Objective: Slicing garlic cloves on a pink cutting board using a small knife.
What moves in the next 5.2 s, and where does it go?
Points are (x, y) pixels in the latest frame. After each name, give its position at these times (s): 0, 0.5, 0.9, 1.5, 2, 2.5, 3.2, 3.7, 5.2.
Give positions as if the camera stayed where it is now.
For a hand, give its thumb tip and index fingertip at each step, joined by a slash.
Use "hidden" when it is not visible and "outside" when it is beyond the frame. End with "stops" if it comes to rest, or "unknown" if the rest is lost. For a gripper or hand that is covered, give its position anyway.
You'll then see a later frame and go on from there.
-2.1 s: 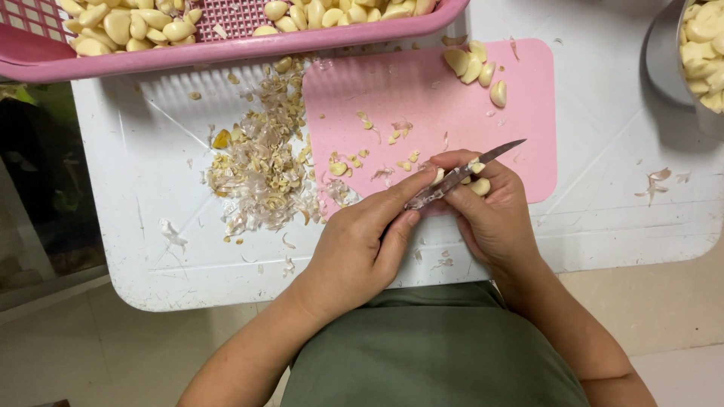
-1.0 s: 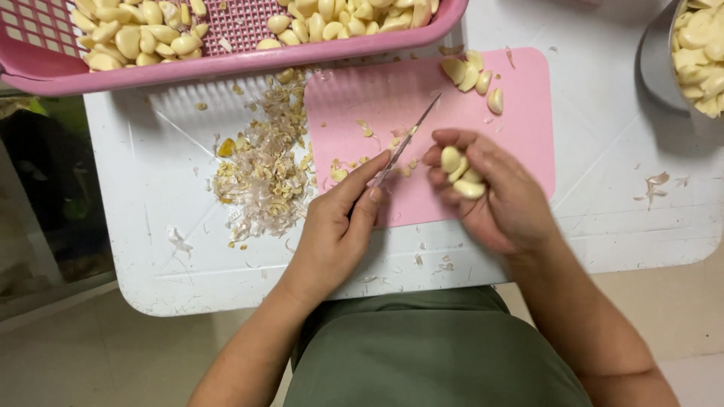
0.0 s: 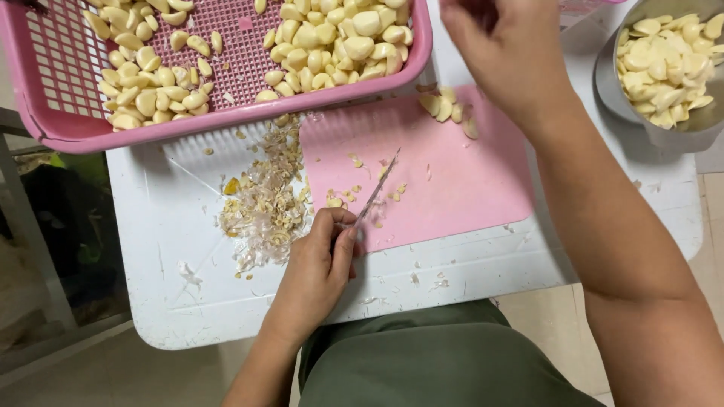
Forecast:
small knife: (372, 198) (375, 202) (398, 207) (421, 205) (423, 203) (393, 202) (448, 197) (446, 197) (411, 194)
garlic clove: (430, 104) (449, 116) (451, 180) (446, 189) (479, 175) (503, 132) (470, 196) (475, 199) (462, 206)
garlic clove: (469, 128) (469, 128) (469, 128) (469, 128) (469, 128) (469, 129) (434, 188) (436, 191) (435, 194)
left hand: (351, 234)/(355, 227) (363, 246)/(369, 213) (376, 253)/(390, 209) (381, 263)/(404, 225) (375, 268)/(402, 221) (369, 255)/(377, 209) (411, 229)/(414, 211) (411, 227)/(421, 196) (379, 232)/(390, 193)
right hand: (455, 32)/(443, 34) (449, 117)/(440, 101) (453, 184)/(454, 168) (442, 191)/(449, 184) (474, 176)/(474, 171) (467, 141)/(473, 126) (419, 199)/(434, 181) (434, 210)/(441, 189) (430, 202)/(442, 181)

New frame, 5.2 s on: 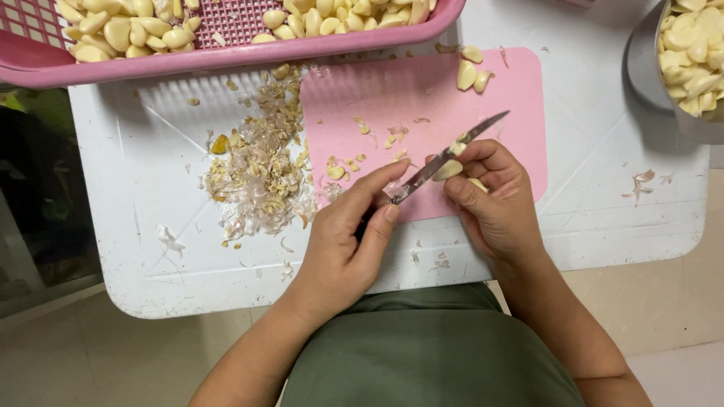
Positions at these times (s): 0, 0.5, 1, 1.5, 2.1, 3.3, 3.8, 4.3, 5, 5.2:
small knife: (432, 167) (459, 175) (430, 161) (423, 159) (454, 170) (429, 160) (447, 168) (449, 168) (430, 168) (409, 158)
garlic clove: (477, 185) (484, 192) (480, 189) hidden hidden hidden hidden hidden (481, 170) hidden
garlic clove: (448, 171) (446, 171) (450, 171) (450, 159) (438, 167) (439, 170) (437, 160) (441, 159) (475, 156) (541, 88)
left hand: (392, 207)/(408, 164) (416, 217)/(435, 175) (404, 203)/(424, 162) (400, 203)/(411, 158) (416, 215)/(428, 165) (401, 202)/(421, 165) (412, 210)/(420, 158) (414, 210)/(432, 171) (391, 214)/(413, 175) (377, 204)/(394, 175)
right hand: (444, 179)/(459, 157) (444, 186)/(470, 181) (444, 184)/(469, 168) (453, 172)/(467, 159) (446, 187)/(447, 152) (446, 181)/(441, 151) (448, 172)/(442, 145) (449, 171)/(441, 142) (487, 131)/(468, 138) (509, 82)/(501, 60)

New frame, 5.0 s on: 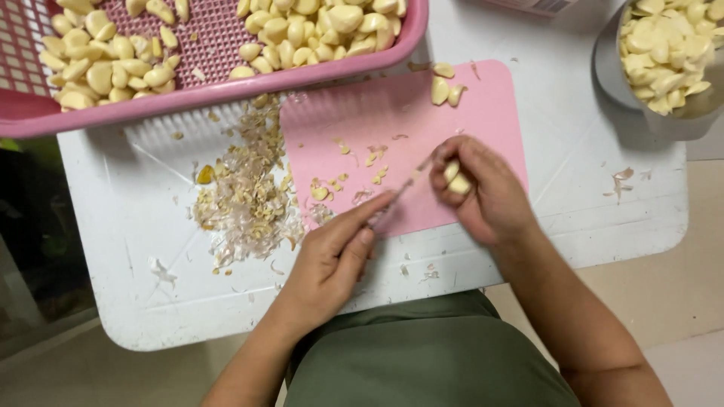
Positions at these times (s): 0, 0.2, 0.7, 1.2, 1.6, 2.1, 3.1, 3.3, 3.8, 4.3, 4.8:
small knife: (404, 188) (384, 178) (383, 170) (415, 165) (430, 184) (427, 195) (450, 211) (448, 210) (426, 194) (439, 204) (433, 196)
garlic clove: (451, 171) (508, 102) (486, 131) (463, 162) (457, 177) (467, 192) hidden hidden hidden hidden hidden
garlic clove: (455, 95) (455, 95) (444, 111) (435, 166) (427, 179) (439, 189) (442, 199) (442, 197) (436, 203) (439, 196) (436, 201)
left hand: (370, 235)/(389, 196) (357, 225)/(372, 196) (360, 217)/(374, 184) (384, 214)/(398, 179) (395, 227)/(411, 190) (391, 241)/(398, 197) (408, 246)/(421, 210) (406, 244)/(420, 211) (397, 234)/(418, 206) (402, 242)/(420, 202) (402, 233)/(418, 200)
right hand: (461, 145)/(443, 154) (478, 98)/(467, 77) (448, 117)/(447, 103) (438, 173)/(441, 166) (431, 187)/(436, 170) (430, 198)/(447, 190) (436, 194)/(479, 225) (436, 196)/(475, 222) (426, 201)/(453, 209) (431, 201)/(446, 211) (429, 200)/(442, 207)

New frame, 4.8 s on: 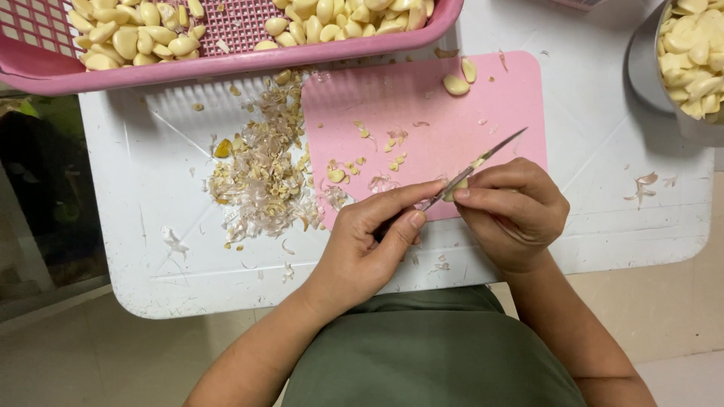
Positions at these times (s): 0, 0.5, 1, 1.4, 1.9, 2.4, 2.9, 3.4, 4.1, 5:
small knife: (457, 181) (450, 173) (465, 181) (446, 166) (466, 183) (449, 168) (438, 163) (399, 149) (398, 161) (419, 172)
garlic clove: (456, 189) (455, 180) (453, 175) (450, 178) (453, 174) (449, 176) (454, 176) (524, 99) (479, 145) hidden
large garlic clove: (456, 85) (456, 85) (456, 85) (456, 85) (456, 85) (456, 85) (456, 85) (456, 85) (454, 137) (448, 162)
left hand: (422, 216)/(441, 185) (419, 214)/(441, 182) (421, 216)/(440, 179) (416, 208)/(435, 178) (425, 218)/(443, 180) (418, 208)/(437, 176) (410, 203)/(430, 171) (372, 193)/(388, 166) (375, 194)/(383, 170) (385, 226)/(404, 191)
right hand: (450, 186)/(463, 194) (455, 189)/(473, 175) (450, 189)/(464, 167) (451, 188)/(464, 167) (456, 187)/(460, 166) (450, 188)/(462, 165) (463, 182)/(456, 159) (485, 90)/(478, 76) (444, 145)/(451, 130) (439, 165)/(445, 158)

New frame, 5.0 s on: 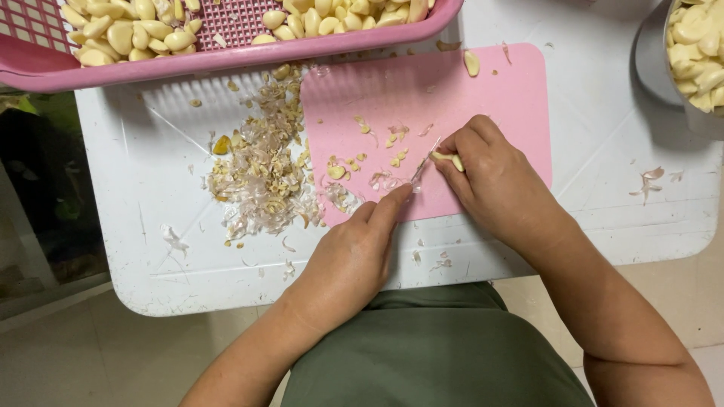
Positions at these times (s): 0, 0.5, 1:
small knife: (420, 170) (423, 166) (396, 160)
large garlic clove: (449, 159) (445, 158) (492, 125)
left hand: (386, 225)/(405, 189) (389, 220)/(408, 185) (356, 229)/(388, 177)
right hand: (440, 162)/(446, 155) (440, 164)/(445, 156) (494, 128)/(480, 115)

